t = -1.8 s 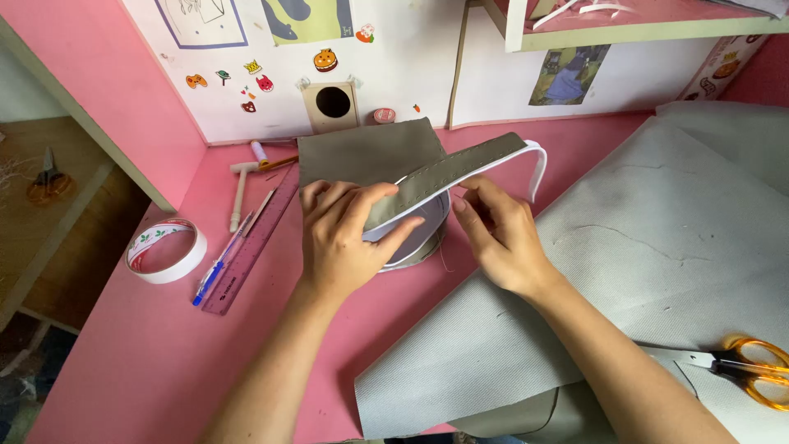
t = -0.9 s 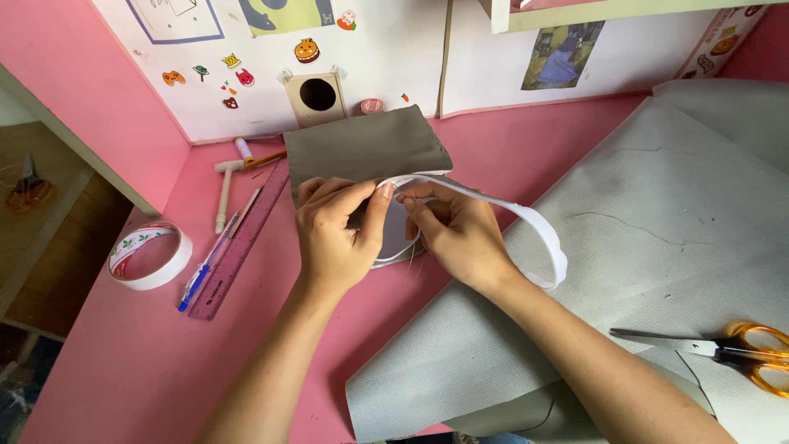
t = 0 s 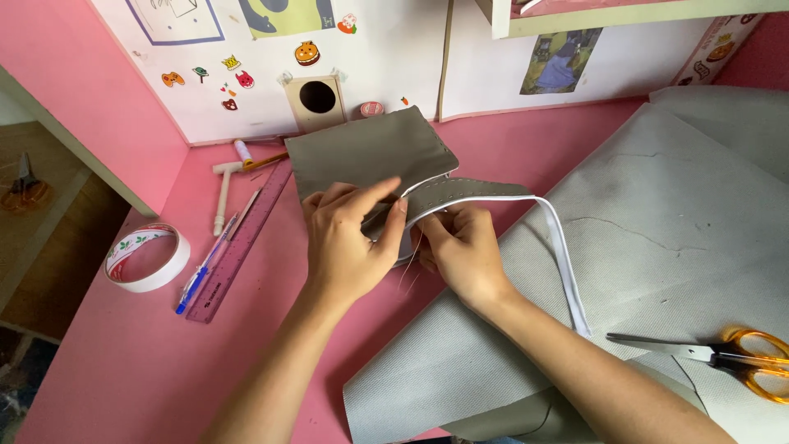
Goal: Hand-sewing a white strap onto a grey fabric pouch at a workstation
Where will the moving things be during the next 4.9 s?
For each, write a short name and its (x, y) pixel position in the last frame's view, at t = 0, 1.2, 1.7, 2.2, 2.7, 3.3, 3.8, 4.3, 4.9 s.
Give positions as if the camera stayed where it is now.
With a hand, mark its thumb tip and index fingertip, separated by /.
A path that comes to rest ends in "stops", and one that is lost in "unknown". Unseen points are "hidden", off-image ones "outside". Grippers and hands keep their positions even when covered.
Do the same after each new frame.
sewing needle with thread: hidden hidden hidden hidden hidden hidden (415, 196) (416, 188) (420, 213)
left hand: (398, 204)/(399, 186) (406, 200)/(413, 194) (406, 201)/(419, 202) (400, 204)/(410, 203) (408, 206)/(413, 206) (401, 202)/(408, 200) (413, 211)/(418, 212) (408, 210)/(415, 208) (411, 226)/(430, 211)
right hand: (418, 217)/(410, 232) (424, 210)/(415, 220) (429, 214)/(419, 222) (425, 212)/(414, 226) (436, 209)/(429, 233) (423, 220)/(412, 225) (431, 223)/(422, 232) (429, 218)/(414, 213) (431, 212)/(438, 187)

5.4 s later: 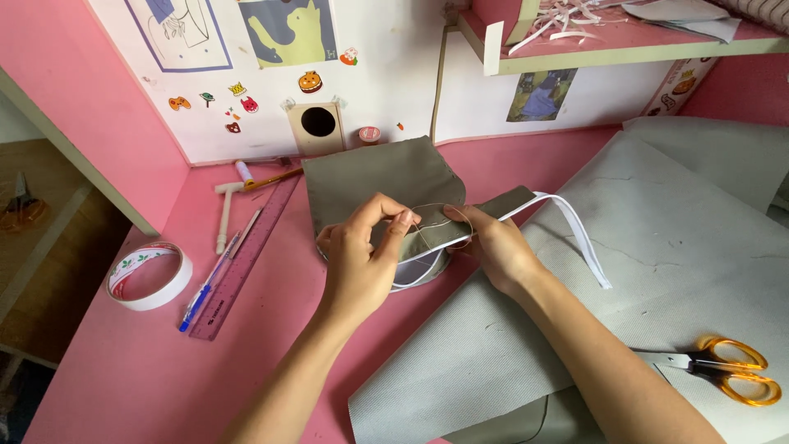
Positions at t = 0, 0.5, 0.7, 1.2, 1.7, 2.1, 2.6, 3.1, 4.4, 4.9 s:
grey fabric pouch with white strap: (387, 190) (382, 195) (381, 193) (386, 200) (376, 196) (382, 206) (386, 203) (387, 185) (380, 188) (377, 185)
sewing needle with thread: (412, 222) (423, 228) (414, 226) (356, 187) (437, 229) (250, 128) (358, 208) (411, 216) (419, 211) (435, 215)
left hand: (406, 212)/(411, 222) (419, 234)/(424, 228) (413, 219)/(421, 230) (353, 184)/(360, 193) (430, 233)/(443, 238) (248, 143)/(267, 155) (343, 210)/(354, 210) (401, 217)/(416, 215) (417, 206)/(427, 201) (428, 212)/(441, 209)
right hand: (447, 211)/(443, 211) (422, 214)/(421, 206) (428, 214)/(427, 214) (433, 210)/(431, 211) (432, 216)/(429, 219) (429, 209)/(427, 211) (426, 222)/(432, 205) (430, 213)/(429, 199) (427, 221)/(428, 207) (427, 221)/(432, 213)

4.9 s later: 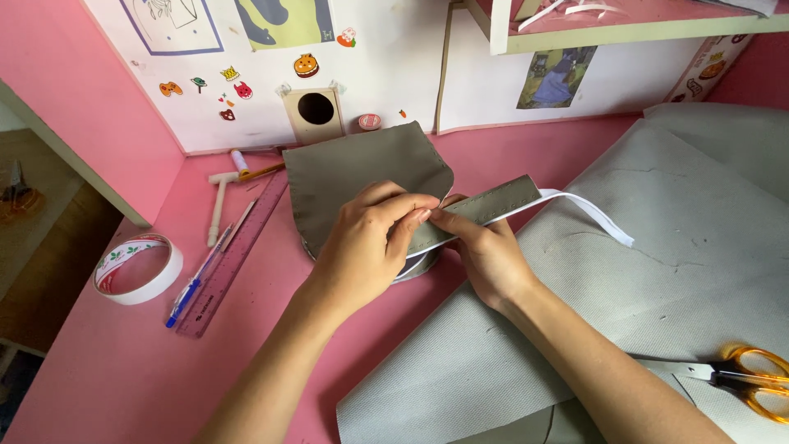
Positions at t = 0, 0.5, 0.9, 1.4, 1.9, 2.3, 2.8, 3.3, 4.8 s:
sewing needle with thread: (432, 211) (412, 198) (409, 203) (408, 206) (410, 211) (408, 209) (405, 207) stops
left hand: (423, 207)/(438, 204) (405, 197)/(414, 185) (401, 199)/(411, 197) (403, 203)/(413, 200) (404, 206)/(415, 205) (403, 204)/(414, 201) (399, 201)/(410, 201) (400, 202)/(408, 204) (397, 197)/(408, 198)
right hand: (424, 217)/(429, 208) (418, 219)/(423, 199) (414, 222)/(417, 204) (416, 221)/(418, 203) (418, 222)/(420, 204) (415, 218)/(420, 201) stops

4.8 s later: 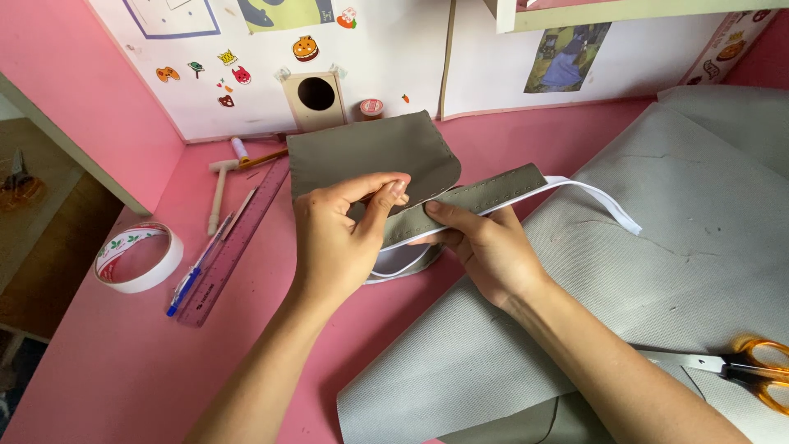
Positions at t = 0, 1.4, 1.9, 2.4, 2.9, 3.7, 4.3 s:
sewing needle with thread: (404, 191) (418, 208) (409, 196) (420, 208) (414, 203) (409, 198) (417, 199)
left hand: (397, 183)/(408, 184) (407, 199)/(421, 198) (409, 192)/(395, 196) (417, 206)/(410, 207) (417, 207)/(406, 208) (408, 190)/(397, 201) (413, 194)/(413, 202)
right hand: (417, 204)/(420, 182) (415, 212)/(423, 193) (426, 205)/(428, 193) (427, 208)/(427, 197) (428, 209)/(424, 203) stops

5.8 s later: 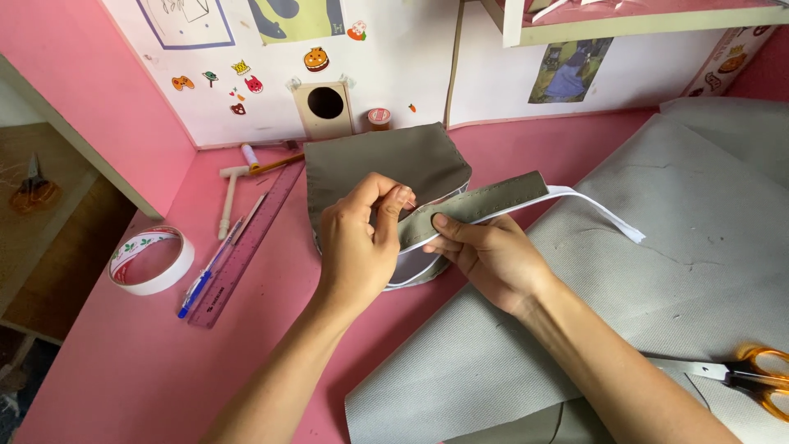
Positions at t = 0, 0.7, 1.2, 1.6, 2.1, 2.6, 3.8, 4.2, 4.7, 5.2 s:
grey fabric pouch with white strap: (391, 175) (390, 173) (386, 172) (387, 172) (388, 171) (392, 166) (393, 169) (391, 174) (388, 174) (373, 168)
sewing needle with thread: (411, 201) (417, 204) (413, 203) (412, 205) (421, 207) (433, 212) (446, 207) (440, 218) (433, 230) (461, 186)
left hand: (403, 185)/(408, 204) (408, 184)/(411, 206) (406, 186)/(409, 207) (409, 189)/(404, 206) (421, 194)/(407, 210) (430, 201)/(416, 209) (440, 207)/(434, 209) (422, 228)/(417, 216) (417, 216)/(430, 206) (389, 193)/(391, 179)
right hand: (436, 220)/(430, 209) (433, 217)/(426, 204) (429, 211)/(419, 199) (432, 211)/(421, 204) (433, 210)/(422, 203) (426, 207)/(417, 201) (452, 203)/(438, 206) (447, 227)/(433, 210) (436, 227)/(428, 218) (470, 195)/(460, 192)

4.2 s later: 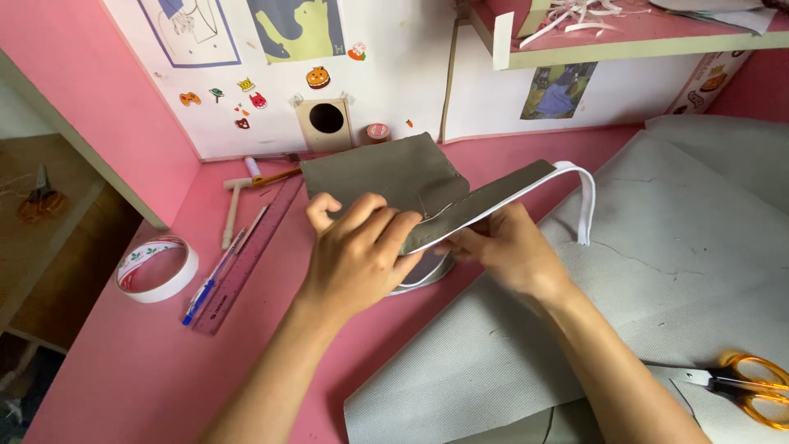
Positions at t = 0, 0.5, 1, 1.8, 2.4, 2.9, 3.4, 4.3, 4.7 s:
grey fabric pouch with white strap: (388, 187) (386, 188) (372, 182) (370, 191) (371, 186) (388, 190) (388, 189) (393, 194) (393, 197)
sewing needle with thread: (434, 229) (428, 240) (455, 199) (485, 185) (461, 197) (429, 215) (431, 217) hidden hidden
left hand: (418, 239)/(413, 227) (413, 227)/(425, 218) (387, 206)/(388, 192) (360, 196)/(362, 170) (385, 201)/(394, 188) (415, 207)/(420, 208) (409, 216)/(417, 200) (419, 220)/(428, 219) (419, 223)/(428, 218)
right hand: (441, 237)/(429, 221) (431, 237)/(423, 229) (463, 207)/(454, 205) (490, 196)/(494, 194) (470, 207)/(457, 198) (439, 221)/(424, 223) (438, 220)/(423, 225) (433, 235)/(428, 249) (436, 235)/(429, 249)

